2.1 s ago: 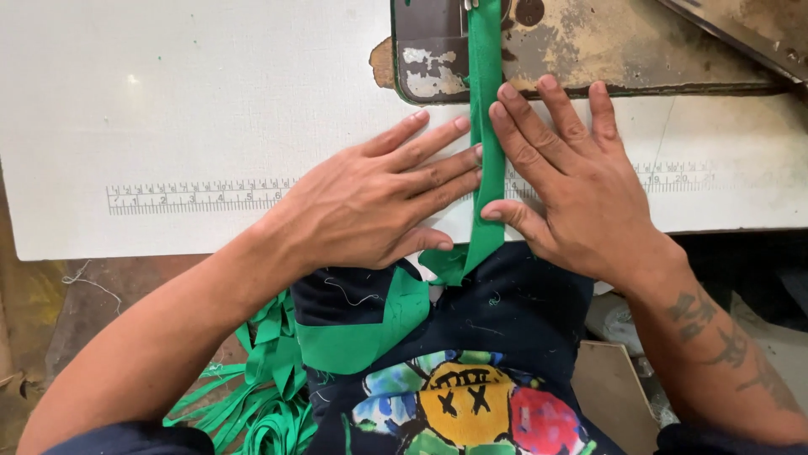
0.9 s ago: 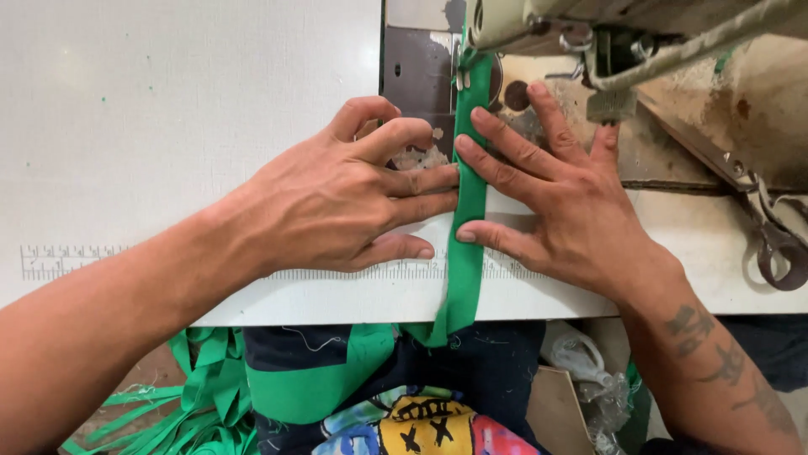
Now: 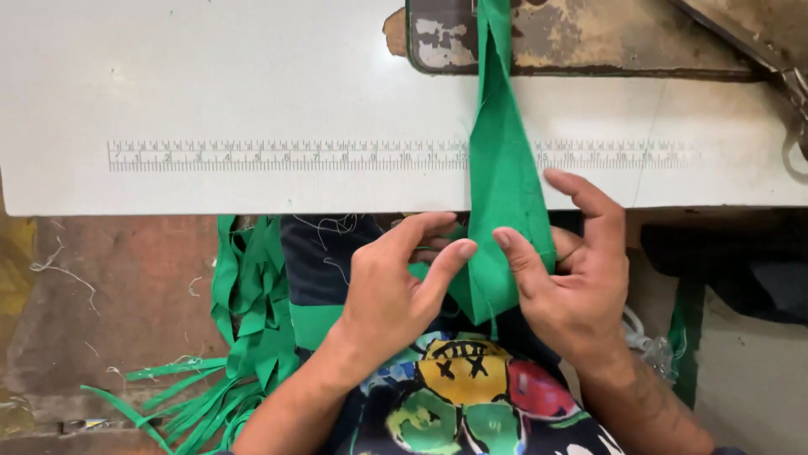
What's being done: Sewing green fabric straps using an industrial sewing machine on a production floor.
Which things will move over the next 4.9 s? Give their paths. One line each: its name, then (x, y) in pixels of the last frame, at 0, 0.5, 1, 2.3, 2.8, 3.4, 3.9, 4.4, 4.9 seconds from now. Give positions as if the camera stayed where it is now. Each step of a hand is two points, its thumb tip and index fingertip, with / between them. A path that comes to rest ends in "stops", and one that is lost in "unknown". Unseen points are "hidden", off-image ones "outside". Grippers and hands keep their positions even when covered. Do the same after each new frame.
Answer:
green fabric strap: (502, 190) (495, 191) (498, 174) (499, 83) (513, 157) (539, 205) (499, 223) (500, 202) (497, 157)
left hand: (469, 249)/(453, 220) (481, 265)/(485, 238) (475, 226)/(495, 163) (470, 138)/(492, 88) unknown
right hand: (501, 231)/(542, 191) (500, 258)/(480, 203) (544, 293)/(541, 245) (486, 133)/(482, 33) (525, 154)/(543, 127) (623, 175)/(619, 172) (508, 263)/(537, 256) (503, 276)/(486, 210) (473, 311)/(477, 251)

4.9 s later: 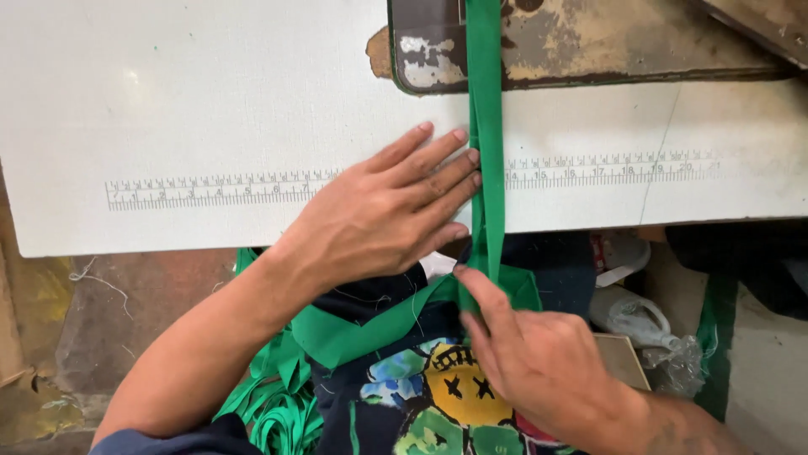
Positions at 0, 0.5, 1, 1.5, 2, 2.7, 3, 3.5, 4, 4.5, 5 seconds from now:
green fabric strap: (487, 171) (487, 155) (490, 128) (488, 104) (495, 176) (502, 192) (503, 185) (483, 161) (494, 161) (492, 142) (490, 102)
left hand: (466, 236)/(482, 177) (468, 237)/(479, 172) (459, 218)/(481, 162) (458, 144)/(476, 82) (454, 217)/(434, 207) (484, 289)/(483, 262) (482, 287)/(484, 269) (461, 212)/(481, 159) (470, 232)/(491, 163) (470, 237)/(480, 169) (463, 158)/(477, 80)
right hand: (468, 330)/(470, 270) (479, 198)/(483, 104) (479, 194)/(476, 101) (489, 116)/(474, 27) (490, 221)/(537, 163) (513, 250)/(491, 208) (504, 260)/(485, 209) (459, 336)/(449, 284) (489, 174)/(480, 98) (476, 212)/(479, 124) (485, 134)/(474, 40)

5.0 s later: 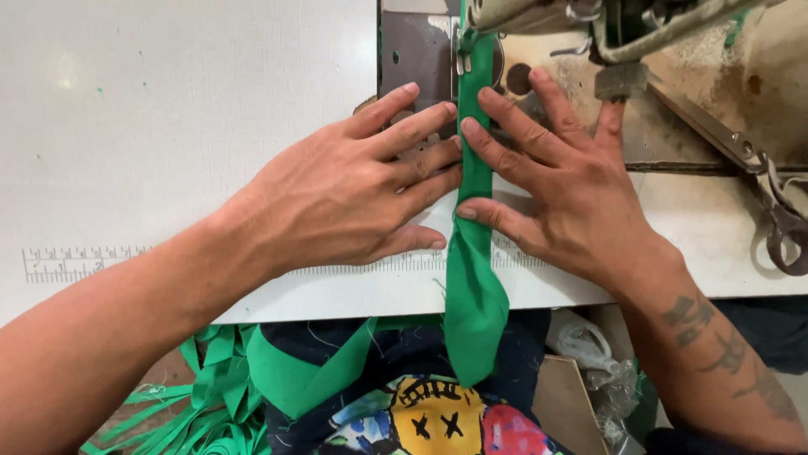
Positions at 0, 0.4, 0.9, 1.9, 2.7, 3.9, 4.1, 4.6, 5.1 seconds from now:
green fabric strap: (476, 190) (480, 217) (477, 278) (482, 236) (481, 228) (479, 173) (476, 197) (466, 200) (468, 207)
large metal scissors: (745, 154) (745, 154) (745, 154) (745, 154) (745, 154) (745, 154) (745, 154) (577, 267) (529, 257)
left hand: (449, 249)/(465, 168) (466, 200)/(470, 139) (459, 355)/(430, 308) (444, 307)/(471, 246) (455, 318)/(470, 247) (470, 277)/(449, 159) (482, 288)/(438, 156) (477, 310)/(476, 172) (475, 318)/(468, 176)
right hand: (468, 213)/(464, 126) (484, 184)/(487, 112) (482, 324)/(522, 285) (488, 332)/(469, 285) (465, 264)/(471, 189) (479, 171)/(479, 89) (610, 126)/(680, 82) (595, 278)/(607, 256) (532, 275)/(574, 263)

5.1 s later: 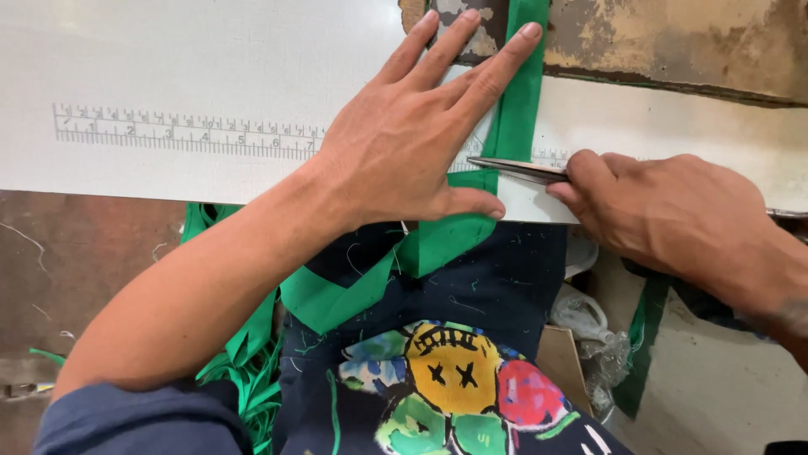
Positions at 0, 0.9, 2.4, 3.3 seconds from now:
green fabric strap: (518, 95) (539, 63) (537, 71) (540, 76)
large metal scissors: (562, 176) outside stops
left hand: (505, 228)/(530, 44) (501, 160)/(468, 168) (495, 184)/(510, 148) (496, 220)/(518, 160)
right hand: (561, 198)/(605, 188) (546, 122)/(564, 127) (530, 147)/(537, 130) (530, 152)/(535, 140)

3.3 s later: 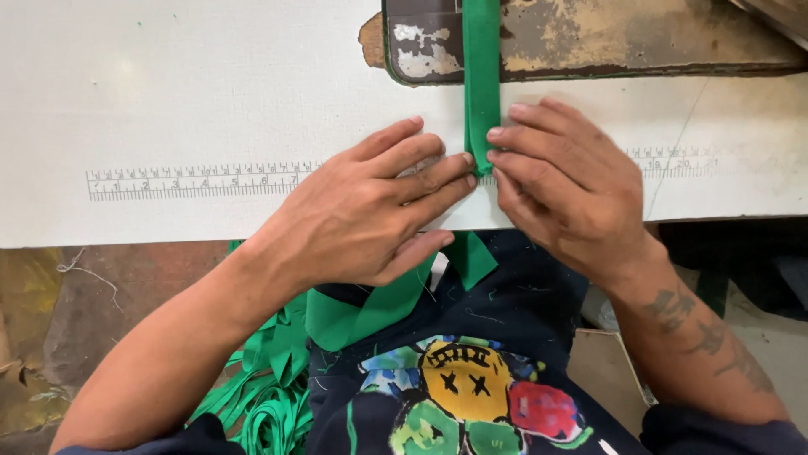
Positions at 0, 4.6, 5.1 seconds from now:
long green fabric strip: (385, 307) (396, 337) (397, 329)
left hand: (458, 238)/(476, 177) (456, 311)/(474, 297) (497, 240)/(497, 223)

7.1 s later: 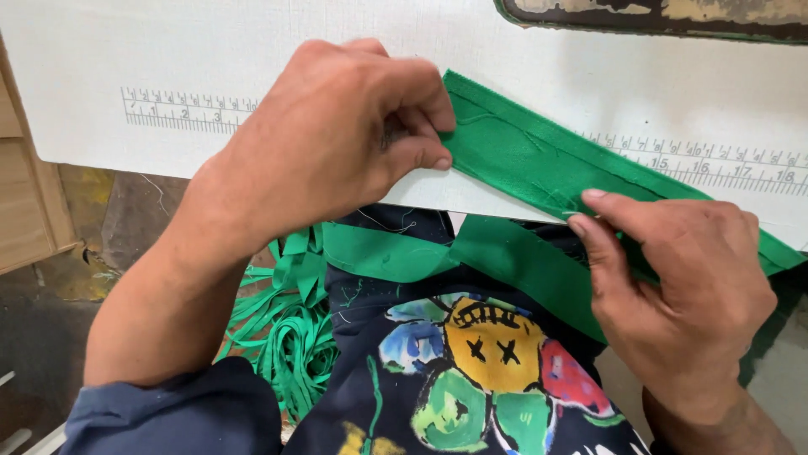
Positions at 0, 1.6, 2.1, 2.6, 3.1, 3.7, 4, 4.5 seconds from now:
long green fabric strip: (568, 174) (445, 120) (529, 222) (542, 222) (553, 216) (556, 206) (588, 156) (619, 106)
right hand: (575, 216)/(592, 204) (413, 152)/(419, 107) (545, 270)/(547, 248) (544, 202)/(553, 146) (565, 179)/(562, 129) (556, 176)/(564, 115) (580, 119)/(597, 19) outside

